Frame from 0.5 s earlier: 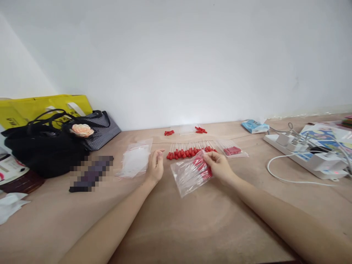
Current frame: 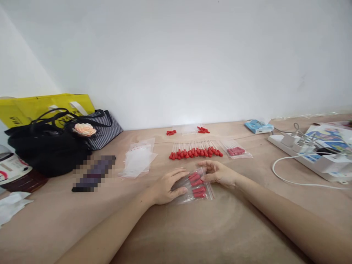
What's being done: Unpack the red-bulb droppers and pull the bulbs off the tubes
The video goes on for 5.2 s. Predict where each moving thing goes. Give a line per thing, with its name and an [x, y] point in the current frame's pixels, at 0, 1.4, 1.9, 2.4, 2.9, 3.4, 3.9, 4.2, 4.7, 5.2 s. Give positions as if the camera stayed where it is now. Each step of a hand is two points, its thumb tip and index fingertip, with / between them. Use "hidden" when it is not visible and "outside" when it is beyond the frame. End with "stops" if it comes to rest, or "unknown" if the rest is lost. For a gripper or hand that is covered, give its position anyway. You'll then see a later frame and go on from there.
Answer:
clear zip bag: [190, 188] [185, 182] [184, 183] [183, 183] [181, 188] [178, 186] [185, 180] stops
left hand: [186, 191]/[190, 174] [191, 177]/[196, 177] [192, 177]/[195, 179] [193, 176]/[194, 177] [192, 176]/[190, 179] [184, 167]/[189, 168] [184, 192]/[184, 170] [185, 190]/[186, 169] stops
right hand: [201, 179]/[197, 165] [197, 178]/[198, 163] [200, 177]/[198, 172] [199, 175]/[196, 180] [198, 177]/[199, 182] [200, 179]/[199, 182] [194, 178]/[191, 174] [192, 183]/[190, 174] [192, 183]/[189, 177] [194, 179]/[191, 178]

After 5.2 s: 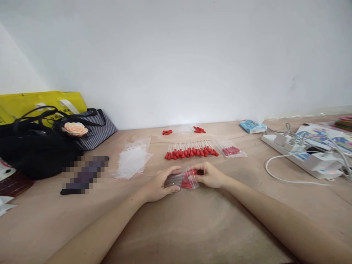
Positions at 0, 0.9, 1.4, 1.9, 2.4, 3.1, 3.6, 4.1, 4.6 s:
bunch of red-bulb droppers: [191, 173] [225, 142] [212, 149] stops
bunch of red-bulb droppers: hidden [184, 182] [184, 181] [185, 181] [190, 179] [207, 160] [184, 159] [166, 153] [168, 151]
left hand: [179, 188]/[181, 169] [179, 188]/[182, 173] [179, 188]/[182, 174] [177, 186]/[179, 175] [177, 194]/[183, 176] [175, 194]/[181, 175] [180, 167]/[184, 172] [173, 149]/[167, 150] [172, 138]/[171, 139]
right hand: [189, 179]/[186, 178] [224, 141]/[223, 140] [213, 148]/[211, 146] [198, 176]/[198, 175] [189, 186]/[194, 184] [209, 163]/[208, 159] [196, 172]/[186, 167] [192, 188]/[184, 179] [192, 192]/[187, 186]

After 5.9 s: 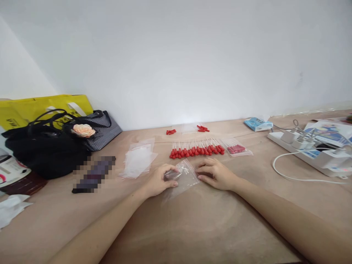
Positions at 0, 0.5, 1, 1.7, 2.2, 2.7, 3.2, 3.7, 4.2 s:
clear zip bag: [180, 178] [138, 158] [139, 155] stops
clear zip bag: [235, 147] [232, 146] [235, 147] [211, 155] [181, 183] [181, 185] [179, 187] stops
left hand: [178, 184]/[178, 173] [140, 160]/[138, 155] [147, 166]/[144, 158] [148, 161]/[149, 152] [183, 191]/[187, 174] [189, 180]/[191, 169] [190, 172]/[194, 174] stops
right hand: [200, 178]/[195, 174] [233, 144]/[232, 144] [235, 148]/[243, 151] [218, 152]/[218, 151] [198, 173]/[198, 166] [198, 177]/[198, 180] [199, 180]/[196, 177] [198, 178]/[198, 182] [197, 178]/[197, 181]

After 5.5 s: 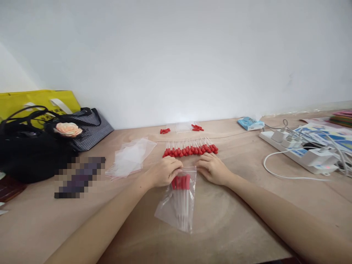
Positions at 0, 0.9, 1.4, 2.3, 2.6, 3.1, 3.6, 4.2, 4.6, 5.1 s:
clear zip bag: [178, 199] [186, 177] stops
bunch of red-bulb droppers: hidden [181, 171] [180, 172] [159, 173] [155, 177] [150, 161] [160, 152] [158, 154] [162, 153] [162, 153]
left hand: [181, 170]/[181, 173] [178, 176]/[175, 168] [181, 178]/[177, 171] [163, 178]/[163, 168] [163, 181]/[160, 179] [158, 161]/[150, 164] [166, 150]/[158, 151] [163, 152]/[155, 156] [165, 166]/[162, 169] [177, 182]/[177, 177]
right hand: [198, 169]/[197, 170] [193, 180]/[188, 167] [193, 179]/[188, 167] stops

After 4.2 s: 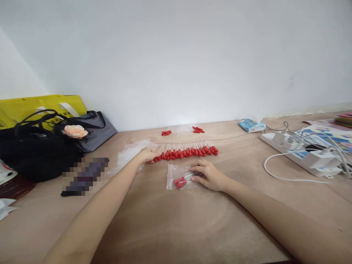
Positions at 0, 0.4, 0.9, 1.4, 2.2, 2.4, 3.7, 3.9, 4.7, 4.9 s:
bunch of red-bulb droppers: [183, 182] [183, 182] [183, 180] [180, 178] [162, 175] [157, 178] hidden hidden [156, 154] [158, 153]
left hand: [164, 154]/[156, 157] [166, 167]/[162, 170] [177, 183]/[177, 178] [181, 185]/[177, 181] [160, 178]/[158, 175] [161, 181]/[160, 177] unknown

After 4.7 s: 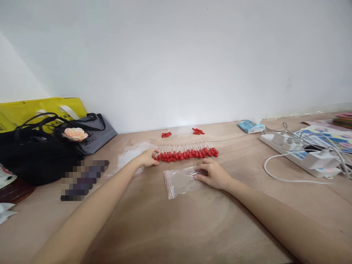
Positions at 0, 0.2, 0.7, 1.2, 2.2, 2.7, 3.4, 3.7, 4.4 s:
clear zip bag: [183, 182] [182, 182] [182, 183] [182, 187] [138, 160] [135, 161] [131, 162] stops
left hand: [159, 164]/[160, 154] [164, 164]/[163, 153] [165, 159]/[161, 153] [182, 188]/[185, 171] [130, 162]/[128, 162] [146, 169]/[145, 160] [167, 198]/[175, 179] [166, 193]/[172, 179] [160, 152]/[159, 157]
right hand: [195, 178]/[195, 172] [195, 178]/[195, 172] [196, 178]/[195, 172] [193, 186]/[186, 174] [193, 186]/[187, 173] [193, 186]/[187, 173] [194, 188]/[187, 170] stops

